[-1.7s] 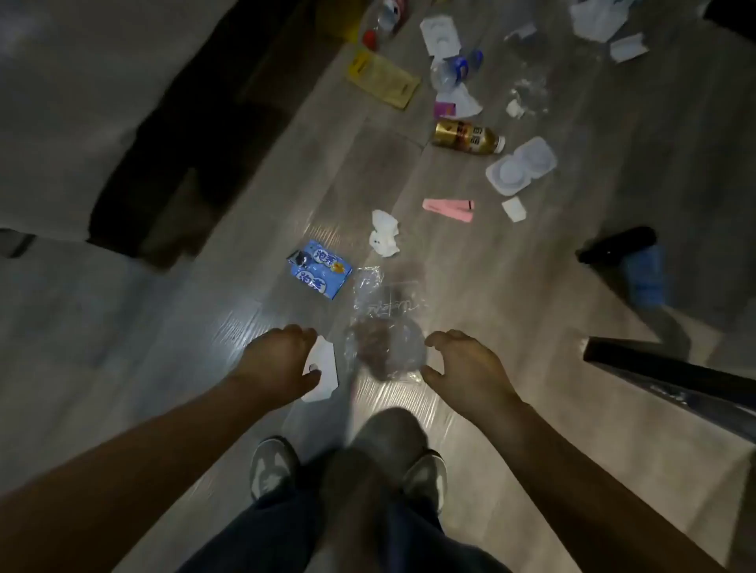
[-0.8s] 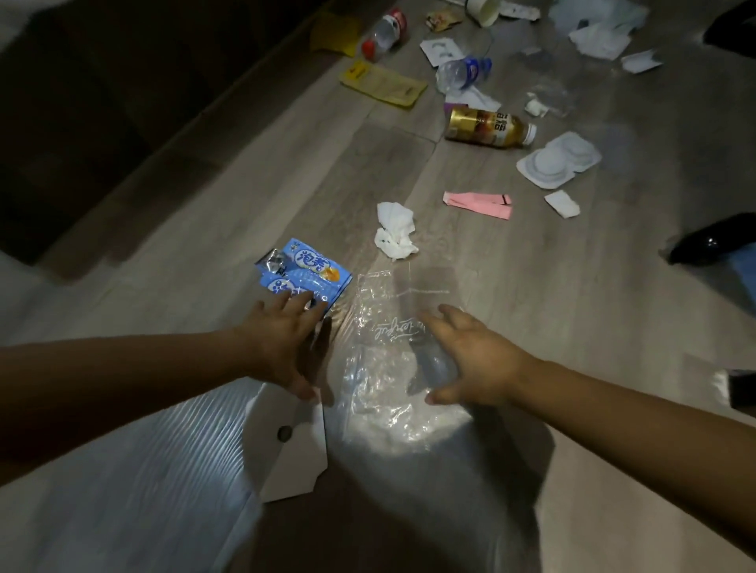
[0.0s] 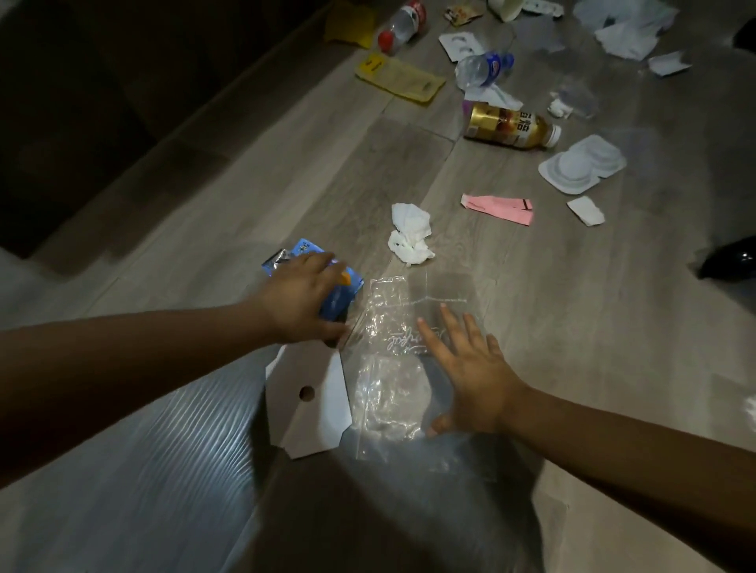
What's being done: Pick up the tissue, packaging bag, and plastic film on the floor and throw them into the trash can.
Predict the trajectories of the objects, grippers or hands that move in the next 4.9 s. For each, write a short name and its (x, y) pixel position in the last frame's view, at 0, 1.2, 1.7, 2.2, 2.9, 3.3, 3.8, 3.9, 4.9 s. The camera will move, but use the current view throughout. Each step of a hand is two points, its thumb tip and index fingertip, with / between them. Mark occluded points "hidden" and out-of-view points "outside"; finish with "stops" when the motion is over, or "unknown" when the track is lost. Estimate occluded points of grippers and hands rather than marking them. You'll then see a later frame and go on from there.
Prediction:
blue snack wrapper: (319, 278) (332, 295) (333, 295) (330, 355) (343, 367) (344, 373) (344, 382) (345, 382) (347, 375)
crumpled white tissue: (411, 233) (332, 266) (341, 270) (326, 328) (327, 336) (327, 341) (330, 348) (331, 347) (327, 333)
white card with a hole: (307, 396) (307, 396) (307, 396) (309, 413) (319, 422) (326, 425) (330, 424) (331, 424) (339, 407)
clear plastic bag with white lettering: (422, 369) (422, 369) (422, 369) (422, 369) (439, 383) (442, 391) (441, 396) (442, 397) (454, 390)
left hand: (348, 331)/(345, 263) (322, 323)/(336, 267) (331, 316)/(342, 264) (327, 422)/(326, 325) (324, 449)/(333, 336) (325, 461)/(336, 341) (329, 447)/(333, 342) (329, 447)/(334, 342) (340, 432)/(334, 332)
right hand: (424, 431)/(424, 314) (446, 442)/(437, 338) (448, 442)/(437, 337) (446, 444)/(438, 336) (434, 453)/(436, 346) (438, 428)/(435, 362) (449, 415)/(439, 382) (451, 414)/(443, 388) (483, 390)/(474, 383)

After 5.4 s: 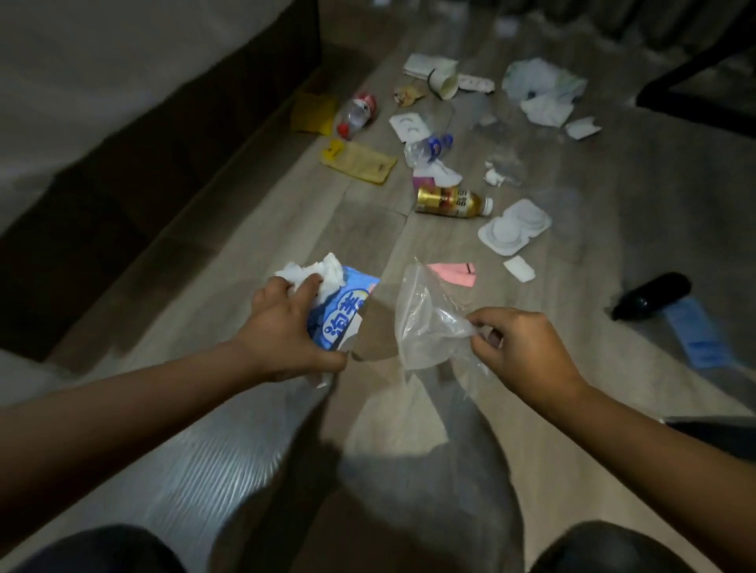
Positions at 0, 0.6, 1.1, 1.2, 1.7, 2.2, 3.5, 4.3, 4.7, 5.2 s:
crumpled white tissue: (312, 275) outside hidden hidden hidden hidden hidden hidden hidden hidden

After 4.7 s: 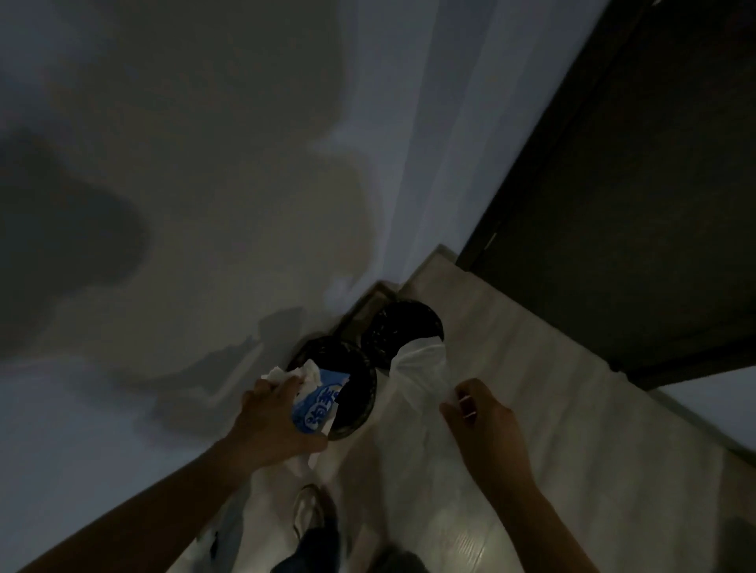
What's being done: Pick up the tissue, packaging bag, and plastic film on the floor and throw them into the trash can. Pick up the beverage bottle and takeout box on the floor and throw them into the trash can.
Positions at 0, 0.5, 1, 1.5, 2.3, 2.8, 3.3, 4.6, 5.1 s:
blue snack wrapper: (318, 401) (329, 391) (336, 386) (337, 389) (339, 393) (339, 393) (339, 393) hidden hidden
crumpled white tissue: (295, 377) (305, 390) (316, 382) (324, 384) (324, 384) (324, 384) (324, 384) hidden hidden
white card with a hole: (321, 434) (332, 405) (339, 385) hidden hidden hidden hidden hidden hidden
clear plastic bag with white lettering: (425, 380) (399, 365) (397, 384) (345, 390) (330, 391) (330, 391) (330, 391) hidden hidden
left hand: (328, 439)/(300, 373) (346, 395)/(314, 370) (349, 395)/(326, 366) (319, 404)/(310, 401) (298, 411)/(288, 396) (292, 409)/(277, 382) (218, 516)/(169, 490) unknown
right hand: (441, 405)/(448, 398) (407, 358)/(407, 354) (397, 372)/(397, 371) (358, 369)/(357, 366) (333, 381)/(329, 375) (331, 374)/(322, 360) (256, 419)/(215, 398) unknown

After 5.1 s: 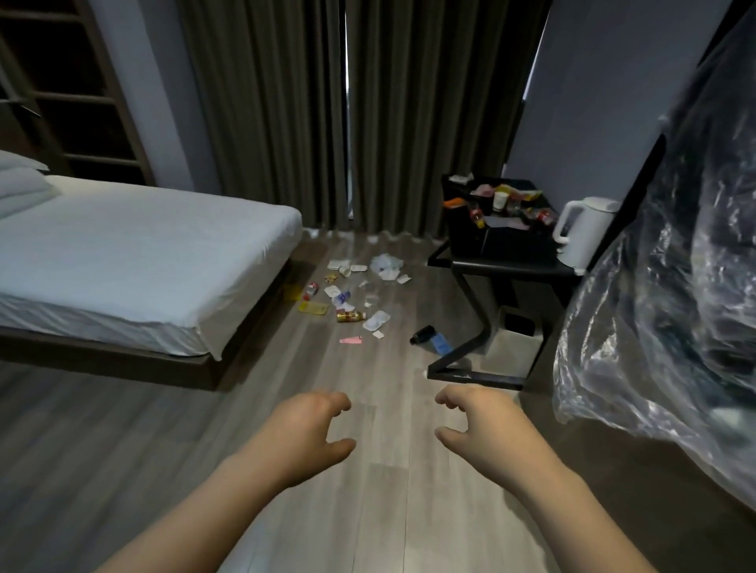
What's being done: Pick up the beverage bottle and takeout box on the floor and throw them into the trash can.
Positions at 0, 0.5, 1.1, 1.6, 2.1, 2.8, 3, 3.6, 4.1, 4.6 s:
left hand: (361, 434)/(356, 397) (322, 299)/(323, 285) (323, 244)/(324, 238) (334, 217)/(334, 213) (330, 206)/(333, 205) (353, 239)/(354, 238) (357, 261)/(357, 260) (358, 312)/(360, 307) (353, 321)/(356, 314) (353, 321)/(354, 314)
right hand: (436, 421)/(430, 388) (371, 295)/(374, 282) (363, 245)/(366, 239) (366, 222)/(366, 220) (357, 214)/(360, 215) (381, 245)/(385, 246) (380, 266)/(384, 267) (386, 310)/(390, 308) (389, 315)/(394, 310) (394, 319)/(395, 320)

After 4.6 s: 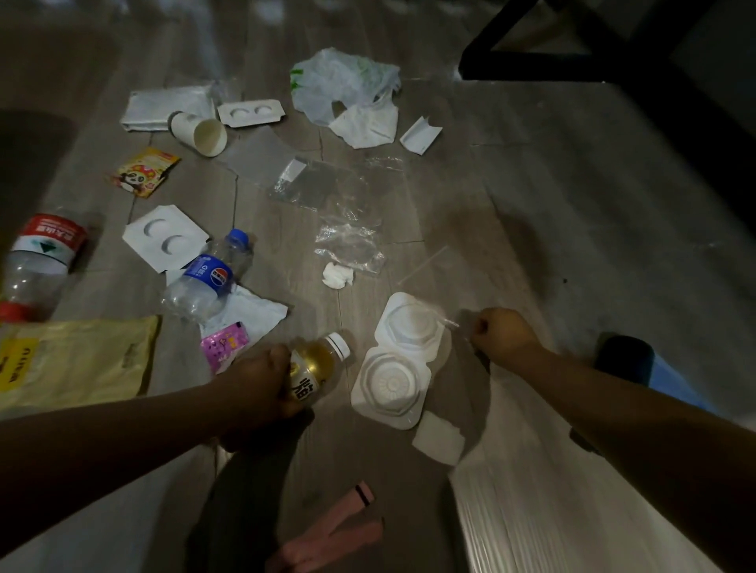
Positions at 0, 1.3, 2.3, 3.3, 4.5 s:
gold beverage bottle: (287, 385) (261, 384) stops
plain clear zip bag: (435, 295) (396, 369) (396, 369) (396, 369) (382, 334)
pink wrapper strip: (331, 532) (319, 545) (405, 394) (405, 394) hidden
small folded white tissue: (438, 438) (438, 438) hidden (405, 351) hidden
left hand: (304, 400)/(295, 348) (271, 405)/(264, 362) (273, 405)/(265, 361) (274, 407)/(267, 363) (278, 403)/(268, 354)
right hand: (475, 331)/(478, 337) (355, 529)/(353, 499) (421, 452)/(432, 402) (378, 369)/(420, 299) (362, 385)/(390, 307)

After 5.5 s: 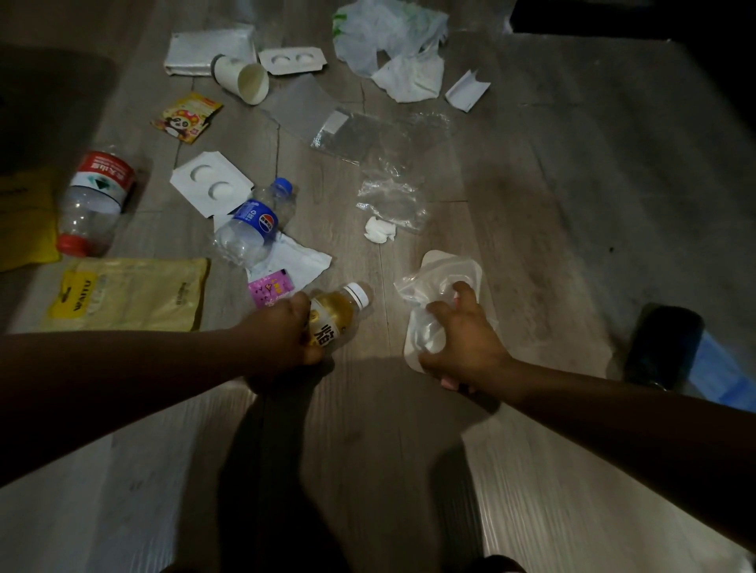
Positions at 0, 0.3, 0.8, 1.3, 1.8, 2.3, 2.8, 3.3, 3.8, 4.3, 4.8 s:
gold beverage bottle: (307, 331) (307, 331) (331, 210) hidden hidden hidden hidden hidden hidden hidden hidden
white two-cup takeout tray: (438, 315) (448, 318) (472, 220) hidden hidden hidden hidden hidden hidden hidden hidden
plain clear zip bag: (442, 289) (453, 292) (502, 121) hidden hidden hidden hidden hidden hidden hidden hidden
pink wrapper strip: (450, 382) (461, 387) (503, 228) hidden hidden hidden hidden hidden hidden hidden hidden
left hand: (327, 352)/(313, 304) (325, 355)/(313, 304) (358, 214)/(335, 189) unknown
right hand: (420, 357)/(425, 306) (427, 352)/(439, 305) (450, 236)/(473, 182) unknown

